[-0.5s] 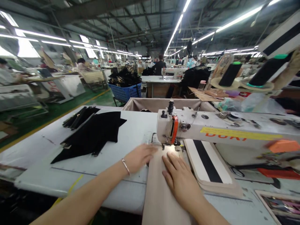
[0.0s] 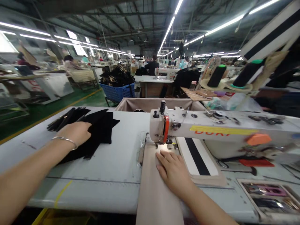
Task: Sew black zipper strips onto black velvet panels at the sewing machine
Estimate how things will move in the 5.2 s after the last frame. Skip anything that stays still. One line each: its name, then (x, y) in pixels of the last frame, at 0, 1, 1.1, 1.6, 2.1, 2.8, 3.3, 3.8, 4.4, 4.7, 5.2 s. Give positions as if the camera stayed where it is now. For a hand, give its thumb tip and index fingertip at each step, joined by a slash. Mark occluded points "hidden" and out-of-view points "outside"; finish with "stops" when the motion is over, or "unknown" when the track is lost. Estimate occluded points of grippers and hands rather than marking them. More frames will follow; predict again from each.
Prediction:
beige rounded panel: (157, 191) (159, 191) (162, 192) (170, 194) (170, 194) (168, 181) (171, 197) (170, 189) (167, 168) (167, 165) (165, 156)
black velvet panel with zipper: (91, 130) (120, 178) (125, 187) (138, 185) (139, 187) (138, 175) (139, 184) (137, 171) (139, 159) (140, 155) (141, 146)
right hand: (160, 166)/(157, 154) (160, 161)/(158, 151) (161, 161)/(159, 152) (159, 161)/(159, 149) (157, 164)/(157, 152) (162, 205)/(160, 191) outside (169, 221)/outside (166, 201)/(160, 192) (168, 198)/(162, 195) (166, 187)/(159, 178)

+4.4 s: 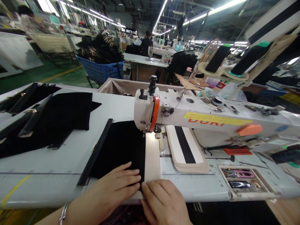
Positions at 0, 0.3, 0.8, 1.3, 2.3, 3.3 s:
beige rounded panel: (152, 159) (152, 156) (151, 145) (151, 138) (150, 135) hidden
black velvet panel with zipper: (120, 150) (121, 145) (123, 135) (123, 121) (124, 114) hidden
beige panel with black-and-white striped face: (185, 146) (185, 146) (185, 146) (185, 146) (185, 146) (183, 140)
left hand: (127, 190)/(142, 190) (130, 184)/(144, 186) (130, 168)/(143, 168) (134, 146)/(142, 147) (136, 135)/(142, 139) (132, 141)/(135, 130)
right hand: (148, 195)/(142, 186) (150, 192)/(144, 189) (149, 179)/(143, 170) (148, 162)/(145, 152) (148, 152)/(146, 143) (175, 158)/(181, 142)

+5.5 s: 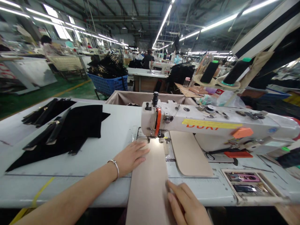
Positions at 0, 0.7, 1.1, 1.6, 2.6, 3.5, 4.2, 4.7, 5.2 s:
beige panel with black-and-white striped face: (149, 182) (149, 184) (151, 185) (156, 192) (161, 187) (158, 162) (161, 187) (159, 173) (157, 156)
black velvet panel with zipper: (77, 124) (95, 152) (101, 161) (117, 192) (126, 182) (129, 166) (129, 174) (129, 161) (131, 147)
left hand: (142, 157)/(149, 149) (103, 155)/(109, 150) (116, 133)/(107, 127) (140, 146)/(139, 149) (145, 146)/(146, 145) (140, 192)/(151, 176) (139, 206)/(154, 191) (141, 182)/(154, 172) (137, 182)/(148, 183)
right hand: (168, 191)/(162, 179) (151, 159)/(149, 147) (151, 158)/(149, 146) (152, 157)/(150, 147) (148, 159)/(150, 145) (153, 185)/(150, 171) (156, 224)/outside (153, 211)/(148, 201) (153, 189)/(148, 182)

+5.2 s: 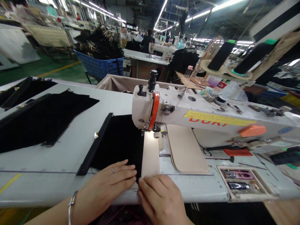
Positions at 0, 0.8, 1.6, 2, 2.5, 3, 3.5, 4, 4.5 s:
beige panel with black-and-white striped face: (150, 153) (151, 139) (150, 134) (153, 135) (149, 134) hidden hidden hidden hidden
black velvet panel with zipper: (118, 142) (121, 121) (121, 113) (120, 112) (118, 112) (133, 86) hidden hidden hidden
beige rounded panel: (187, 149) (187, 149) (187, 149) (187, 149) (187, 149) (185, 146) (187, 147) (158, 181) (142, 185)
left hand: (124, 182)/(138, 183) (132, 148)/(140, 149) (135, 136)/(142, 137) (134, 135)/(143, 136) (133, 135)/(140, 133) (134, 129)/(137, 124) (130, 145)/(133, 138) (138, 162)/(148, 153) (139, 161)/(145, 151)
right hand: (143, 191)/(138, 182) (143, 163)/(142, 152) (142, 151)/(143, 139) (142, 151)/(143, 139) (143, 152)/(143, 141) (173, 168)/(174, 148) (193, 165)/(186, 152) unknown

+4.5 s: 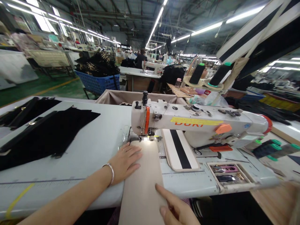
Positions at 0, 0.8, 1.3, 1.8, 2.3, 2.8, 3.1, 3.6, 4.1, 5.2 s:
beige rounded panel: (143, 184) (140, 180) (141, 180) (140, 180) (140, 178) (140, 182) (140, 183) (150, 188) (151, 185) (149, 158)
black velvet panel with zipper: (54, 132) (54, 132) (54, 132) (54, 132) (45, 130) (89, 173) (88, 181) (116, 184) (118, 180) (119, 162)
left hand: (139, 164)/(144, 155) (137, 158)/(143, 149) (137, 158)/(143, 149) (137, 160)/(143, 150) (63, 140)/(64, 134) (110, 154)/(116, 150) (112, 137)/(108, 137) (135, 145)/(135, 145) (136, 141)/(135, 141) (129, 194)/(140, 176)

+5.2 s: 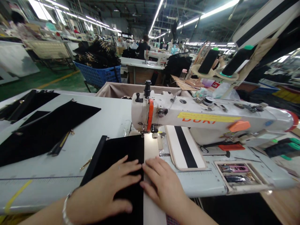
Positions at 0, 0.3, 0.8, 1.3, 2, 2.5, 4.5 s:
beige rounded panel: (151, 156) (153, 180) (153, 179) (150, 160) (150, 144) (150, 138) hidden
black velvet panel with zipper: (117, 162) (119, 176) (117, 175) (118, 152) (121, 133) (121, 121) hidden
left hand: (130, 194)/(142, 176) outside/(139, 220) (125, 220)/(139, 218) (128, 190)/(139, 187) (131, 164)/(141, 163) (134, 145)/(140, 146) (132, 134)/(134, 127)
right hand: (143, 182)/(142, 165) (146, 222)/(143, 207) (148, 217)/(140, 214) (144, 200)/(139, 189) (145, 175)/(142, 166) (144, 158)/(143, 147) (171, 165)/(173, 144)

